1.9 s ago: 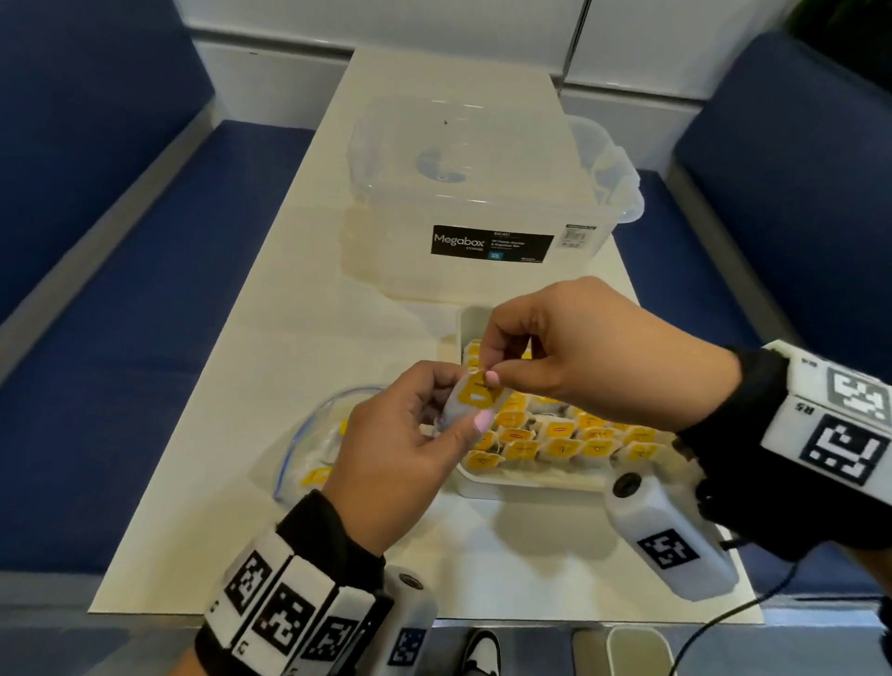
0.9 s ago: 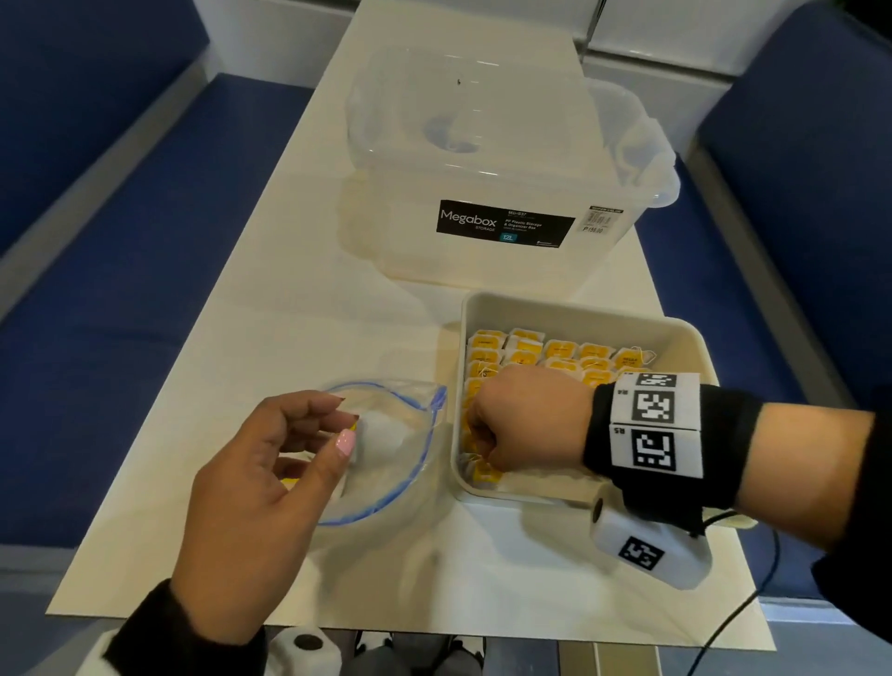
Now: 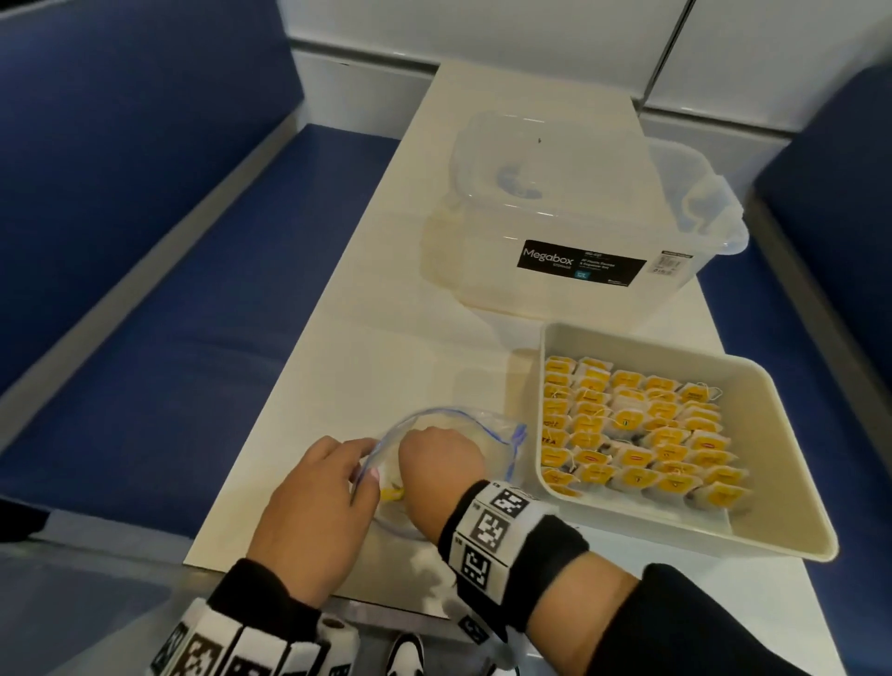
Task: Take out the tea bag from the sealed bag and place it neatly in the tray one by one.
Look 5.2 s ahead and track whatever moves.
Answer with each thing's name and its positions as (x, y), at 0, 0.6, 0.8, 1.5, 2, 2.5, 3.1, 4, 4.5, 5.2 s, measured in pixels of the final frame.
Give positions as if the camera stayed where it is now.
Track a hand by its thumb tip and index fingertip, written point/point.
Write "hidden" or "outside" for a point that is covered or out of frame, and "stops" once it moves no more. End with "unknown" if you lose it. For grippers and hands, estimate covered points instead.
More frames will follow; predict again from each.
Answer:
clear zip bag with blue seal: (453, 435) (406, 477) (404, 483) (421, 473) (478, 483) (478, 483) (478, 483) (439, 473) (447, 443) (456, 479)
tea bag with yellow tag: (429, 445) (417, 460) (416, 464) (441, 449) (482, 419) (620, 410) (625, 478) (625, 484) stops
tea bag with yellow tag: (408, 474) (408, 474) (408, 474) (408, 474) (408, 474) (408, 474) (408, 474) (408, 474) (433, 442) (481, 381)
left hand: (374, 461)/(384, 431) (375, 454)/(390, 420) (372, 454)/(389, 421) (372, 445)/(383, 415) (496, 423)/(485, 410) (506, 458)/(512, 429) (460, 449)/(460, 429) (397, 459)/(412, 426) (394, 449)/(412, 428) (471, 365)/(477, 367)
right hand: (410, 467)/(412, 452) (422, 462)/(428, 429) (419, 459)/(431, 421) (434, 435)/(423, 433) (482, 400)/(479, 398) (616, 391)/(604, 387) (631, 459)/(628, 470) (494, 436)/(483, 434) (411, 479)/(414, 478) (487, 386)/(492, 380)

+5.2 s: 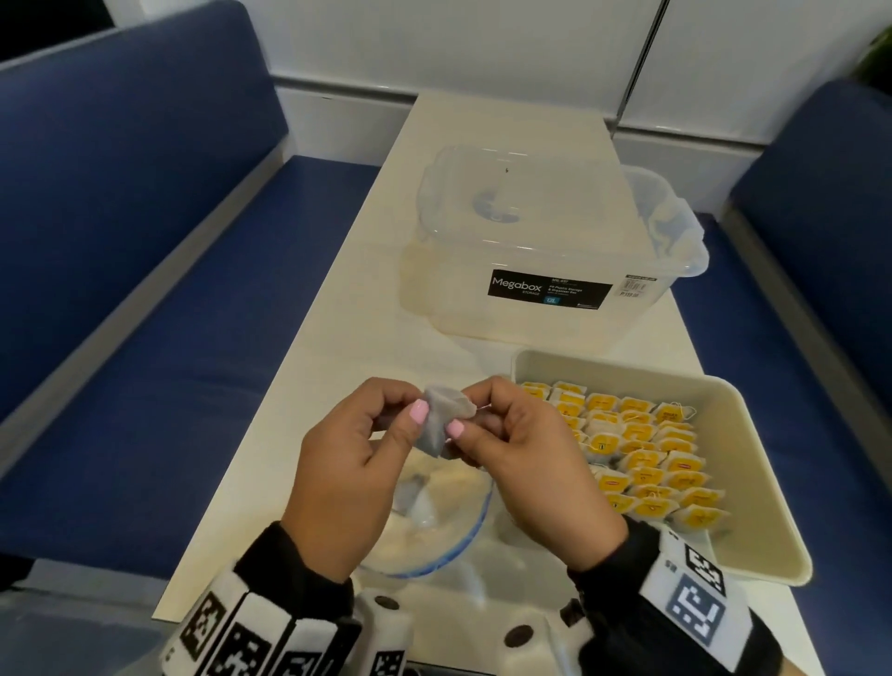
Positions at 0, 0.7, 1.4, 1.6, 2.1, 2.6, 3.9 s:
tea bag with yellow tag: (443, 418) (493, 399) (646, 481) (644, 509) (617, 520) stops
tea bag with yellow tag: hidden hidden hidden hidden hidden (419, 489) (425, 422)
left hand: (422, 409)/(431, 409) (500, 405)/(500, 401) (489, 485)/(501, 451) (469, 482)/(476, 450) (464, 483)/(460, 455) (392, 491)/(406, 440) (387, 413)/(416, 423)
right hand: (446, 425)/(448, 420) (503, 392)/(484, 369) (674, 463)/(673, 471) (667, 487)/(661, 497) (637, 494)/(640, 509) (604, 476)/(629, 470) (442, 442)/(436, 448)

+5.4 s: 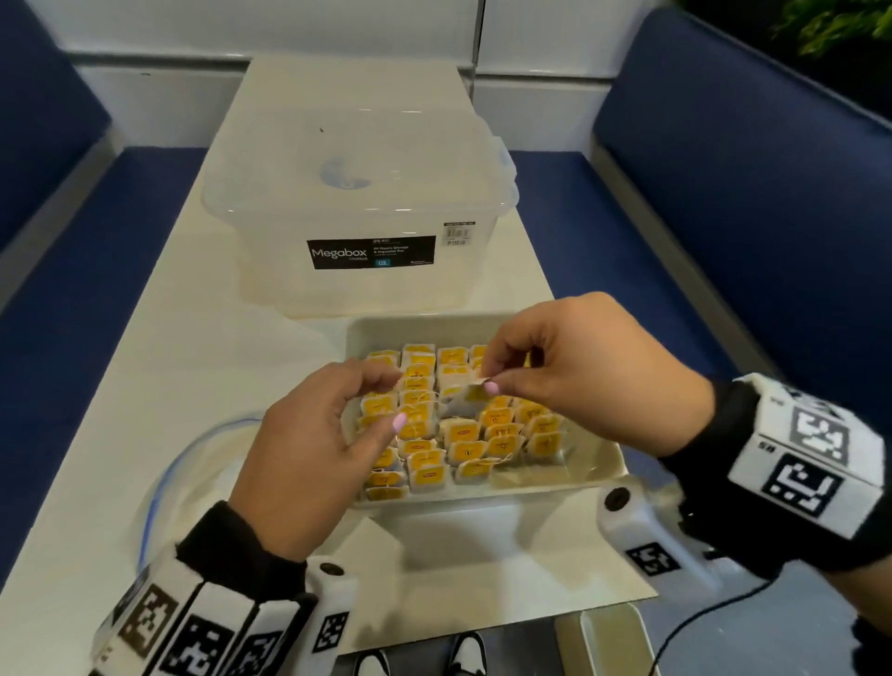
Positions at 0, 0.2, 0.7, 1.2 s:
tea bag with yellow tag: (467, 399) (508, 434) (516, 464) (510, 466)
left hand: (405, 418)/(405, 380) (383, 460)/(391, 416) (374, 469)/(378, 437) (366, 467)/(368, 440)
right hand: (478, 382)/(478, 380) (517, 407)/(507, 411) (518, 435)/(509, 447) (511, 436)/(515, 446)

